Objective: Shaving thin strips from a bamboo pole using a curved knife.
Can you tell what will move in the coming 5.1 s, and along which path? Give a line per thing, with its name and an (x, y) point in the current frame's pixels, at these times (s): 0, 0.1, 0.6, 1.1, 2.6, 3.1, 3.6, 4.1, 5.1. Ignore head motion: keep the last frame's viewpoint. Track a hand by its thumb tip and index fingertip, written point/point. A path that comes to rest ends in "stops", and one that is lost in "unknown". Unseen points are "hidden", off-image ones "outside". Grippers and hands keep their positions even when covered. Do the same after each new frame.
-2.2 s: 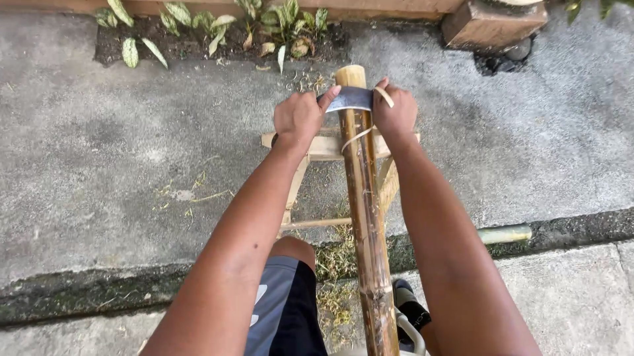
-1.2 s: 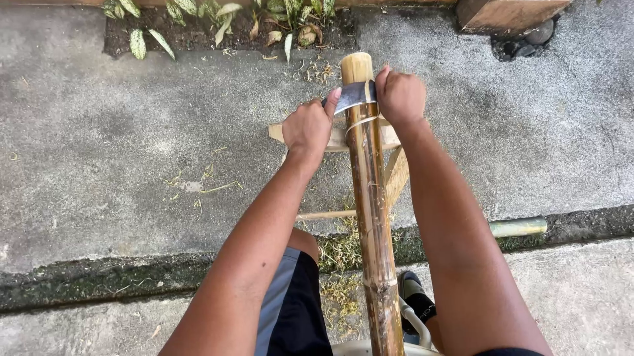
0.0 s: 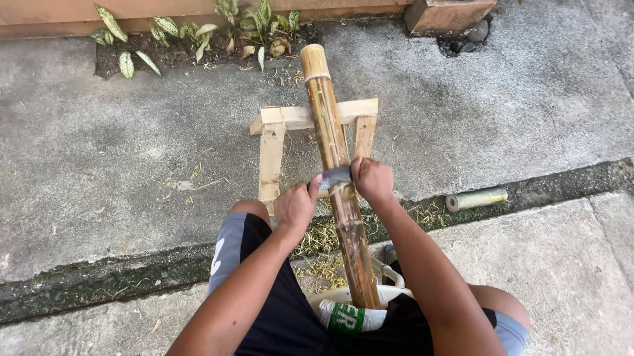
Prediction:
curved knife: (333, 177) (335, 188) (341, 220) (328, 200) (307, 65) (309, 66) (304, 66) (291, 73) (285, 89)
left hand: (319, 179)/(307, 199) (321, 190)/(308, 209) (328, 223)/(315, 246) (314, 199)/(306, 216) (292, 83)/(280, 84) (298, 74)/(287, 85) (299, 72)/(287, 82) (280, 89)/(284, 103) (284, 104)/(290, 123)
right hand: (358, 157)/(362, 174) (359, 169)/(363, 184) (366, 198)/(370, 214) (349, 195)/(360, 194) (338, 53)/(352, 58) (335, 57)/(350, 61) (325, 57)/(339, 59) (328, 90)/(339, 78) (301, 55)/(315, 51)

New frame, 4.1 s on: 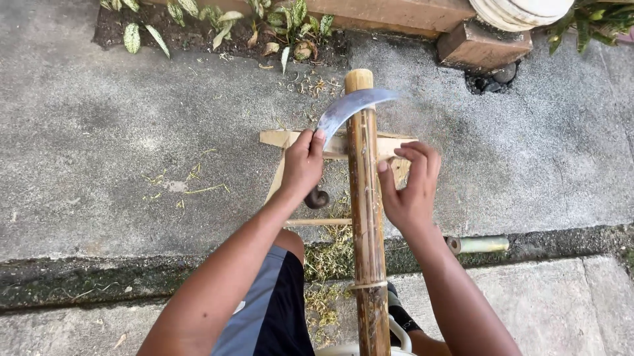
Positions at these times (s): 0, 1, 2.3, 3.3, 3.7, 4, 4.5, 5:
curved knife: (335, 116) (320, 126) (316, 126) (318, 146) (319, 158) (321, 165) (320, 173) (319, 185)
left hand: (320, 132)/(319, 145) (317, 145)/(317, 164) (316, 141)/(311, 163) (315, 163)/(305, 176) (318, 174)/(308, 188) (319, 181)/(309, 196) (319, 189)/(309, 204) (316, 202)/(305, 215)
right hand: (386, 156)/(401, 146) (349, 95)/(363, 92) (355, 98)/(365, 96) (365, 122)/(371, 127) (370, 131)/(375, 137) (372, 141)/(376, 144) (371, 149)/(376, 154) (367, 161)/(376, 168)

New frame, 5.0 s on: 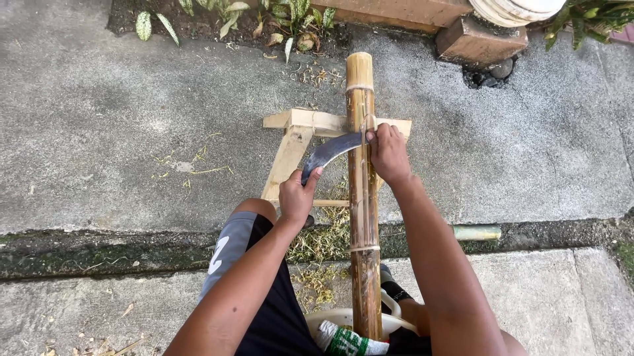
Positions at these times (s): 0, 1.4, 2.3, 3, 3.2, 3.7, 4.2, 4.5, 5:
curved knife: (323, 154) (324, 230) (324, 252) (328, 262) (326, 247) (324, 138) (320, 108) (319, 113) (318, 122)
left hand: (320, 169)/(309, 183) (317, 247)/(305, 254) (318, 267)/(305, 276) (322, 271)/(308, 279) (320, 260)/(306, 269) (318, 154)/(311, 170) (319, 123)/(315, 142) (317, 127)/(313, 143) (317, 135)/(311, 152)
right hand: (368, 131)/(376, 138) (370, 215)/(374, 218) (373, 240)/(376, 241) (381, 254)/(384, 253) (380, 241)/(385, 237) (363, 115)/(370, 117) (352, 77)/(362, 75) (353, 86)/(363, 86) (354, 94)/(363, 92)

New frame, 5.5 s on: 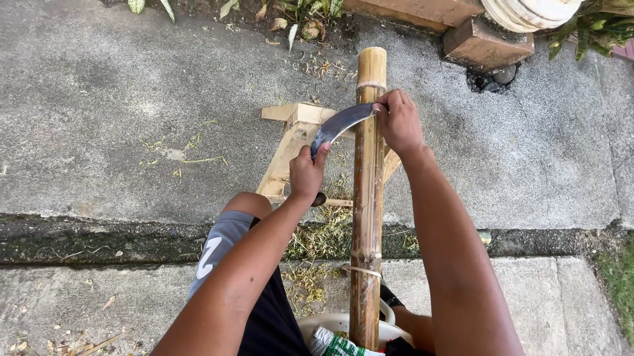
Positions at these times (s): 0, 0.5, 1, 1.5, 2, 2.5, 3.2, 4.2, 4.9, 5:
curved knife: (330, 130) (331, 132) (331, 135) (328, 144) (326, 157) (321, 181) (319, 221) (320, 261) (319, 268) (318, 268)
left hand: (328, 145)/(319, 160) (329, 149)/(320, 163) (329, 153)/(320, 168) (326, 159)/(317, 173) (324, 175)/(314, 189) (319, 199)/(310, 212) (314, 239)/(305, 250) (310, 278)/(296, 285) (313, 288)/(302, 296) (313, 288)/(302, 297)
right hand: (373, 105)/(382, 105) (376, 110)/(383, 110) (376, 113)/(384, 114) (374, 121)/(381, 120) (374, 135)/(379, 138) (370, 162)/(377, 164) (368, 205)/(374, 207) (367, 254)/(374, 255) (368, 261)/(374, 262) (368, 261)/(375, 262)

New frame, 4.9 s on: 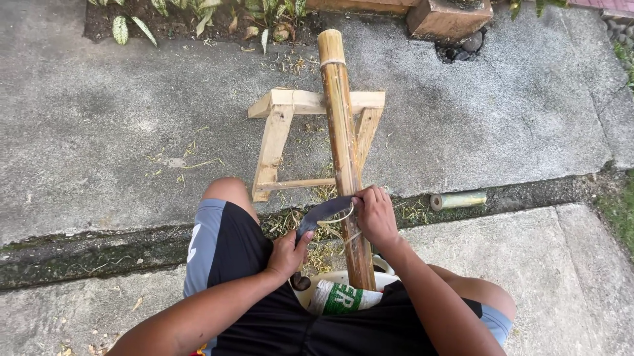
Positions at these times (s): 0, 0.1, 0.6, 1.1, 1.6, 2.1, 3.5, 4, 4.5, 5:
curved knife: (314, 215) (313, 214) (317, 224) (312, 172) (300, 82) (296, 79) (296, 85) (297, 95) (300, 108) (301, 123)
left hand: (312, 233)/(305, 245) (312, 233)/(305, 246) (314, 237)/(303, 250) (307, 185)/(300, 202) (296, 94)/(288, 111) (296, 92)/(291, 113) (295, 100)/(291, 116) (298, 109)/(290, 128) (299, 123)/(291, 142) (300, 138)/(291, 156)
right hand: (354, 198)/(360, 198) (354, 198)/(360, 198) (362, 209)/(369, 208) (356, 153)/(360, 154) (339, 66)/(345, 62) (330, 54)/(336, 51) (330, 60)/(338, 57) (335, 71)/(341, 68) (339, 87)/(345, 84) (344, 102)/(347, 98)

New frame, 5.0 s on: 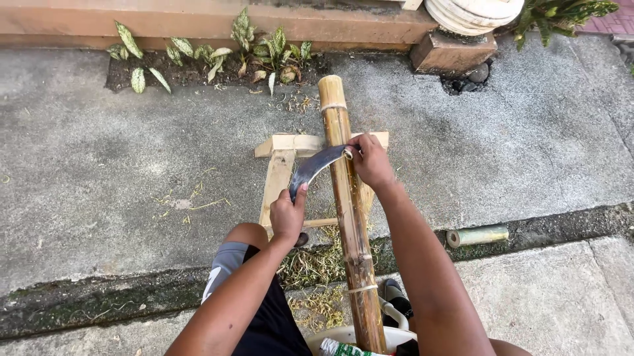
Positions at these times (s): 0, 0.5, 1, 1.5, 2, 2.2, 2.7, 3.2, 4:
curved knife: (306, 171) (314, 179) (326, 196) (337, 221) (344, 241) (343, 243) (344, 246) (346, 251) (351, 213)
left hand: (306, 186)/(297, 204) (311, 196)/(301, 212) (321, 212)/(309, 226) (329, 239)/(322, 254) (337, 258)/(326, 276) (337, 260)/(327, 278) (336, 264)/(327, 279) (337, 268)/(325, 284) (340, 226)/(329, 240)
right hand: (349, 148)/(352, 144) (359, 161)/(359, 157) (367, 179)/(369, 174) (377, 207)/(380, 202) (383, 227)/(389, 223) (383, 229)/(388, 226) (384, 231)/(389, 228) (385, 235)/(391, 233) (393, 205)/(398, 203)

